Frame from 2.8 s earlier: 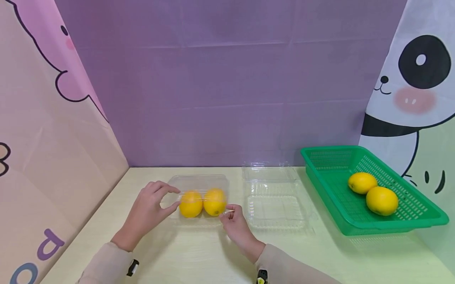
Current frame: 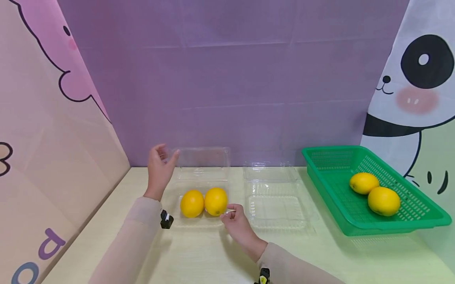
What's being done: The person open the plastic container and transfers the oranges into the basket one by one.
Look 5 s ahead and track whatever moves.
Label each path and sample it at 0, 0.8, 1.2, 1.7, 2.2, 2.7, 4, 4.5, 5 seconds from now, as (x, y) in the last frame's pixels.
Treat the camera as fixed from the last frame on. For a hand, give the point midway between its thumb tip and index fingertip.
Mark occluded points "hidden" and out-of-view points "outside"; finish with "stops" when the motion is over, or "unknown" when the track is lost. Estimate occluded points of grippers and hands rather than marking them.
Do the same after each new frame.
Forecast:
left hand: (168, 148) (173, 166) (174, 166) (177, 173) (176, 175) (172, 182) (167, 192) stops
right hand: (218, 209) (218, 209) (218, 209) (218, 209) (218, 209) (218, 209) (219, 206) (219, 199) (213, 194)

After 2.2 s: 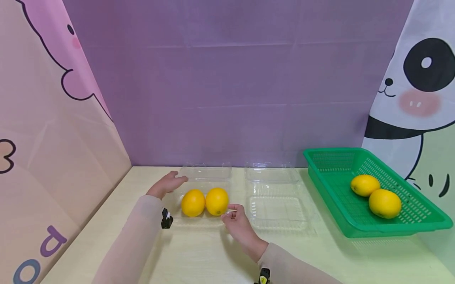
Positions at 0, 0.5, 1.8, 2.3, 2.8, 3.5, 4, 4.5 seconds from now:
left hand: (177, 174) (173, 181) (168, 191) stops
right hand: (219, 209) (219, 209) (220, 206) (220, 200) (214, 194) (214, 190) (214, 188) (208, 190)

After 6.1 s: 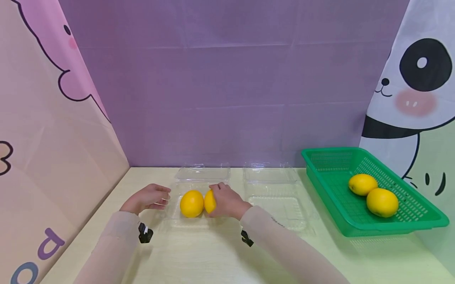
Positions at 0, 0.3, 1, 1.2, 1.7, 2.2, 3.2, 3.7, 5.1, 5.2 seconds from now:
orange: (215, 203) (215, 202) (215, 199) (215, 197) (216, 193) (221, 189) (243, 183) (259, 177) (300, 161) (301, 161)
right hand: (203, 200) (203, 199) (204, 196) (205, 195) (205, 191) (211, 186) (233, 182) (248, 177) (288, 159) (289, 158)

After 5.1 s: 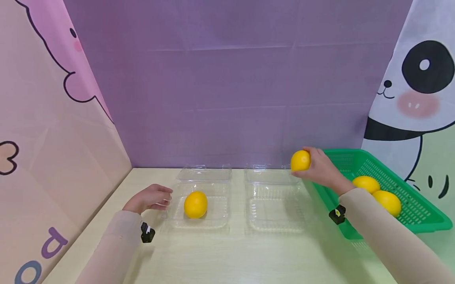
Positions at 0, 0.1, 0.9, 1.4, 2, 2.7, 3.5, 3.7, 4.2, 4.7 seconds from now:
orange: (301, 163) (302, 162) (317, 157) (321, 158) (325, 161) (325, 176) stops
right hand: (290, 160) (291, 159) (306, 154) (311, 154) (316, 157) (318, 160) (311, 157) (308, 157) (297, 156) (283, 159)

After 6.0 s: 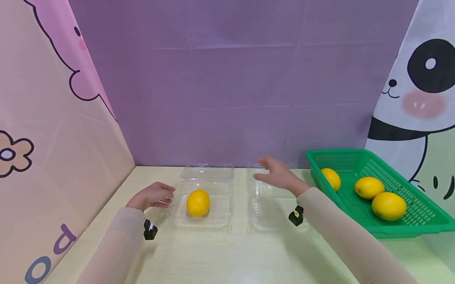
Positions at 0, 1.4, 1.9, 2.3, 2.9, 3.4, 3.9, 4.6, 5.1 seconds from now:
right hand: (248, 168) (213, 183) (207, 186) (201, 190) (194, 194) (192, 195) stops

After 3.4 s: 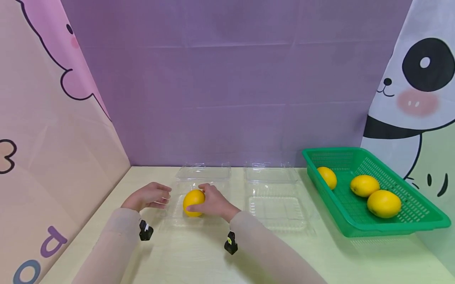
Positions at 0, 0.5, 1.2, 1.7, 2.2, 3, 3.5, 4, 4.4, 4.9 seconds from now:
orange: (195, 203) (194, 203) (194, 203) (194, 202) (195, 199) (198, 194) (204, 191) (211, 188) (221, 186) (235, 181)
right hand: (188, 195) (187, 198) (187, 198) (187, 198) (187, 194) (191, 190) (197, 187) (204, 185) (213, 183) (227, 179)

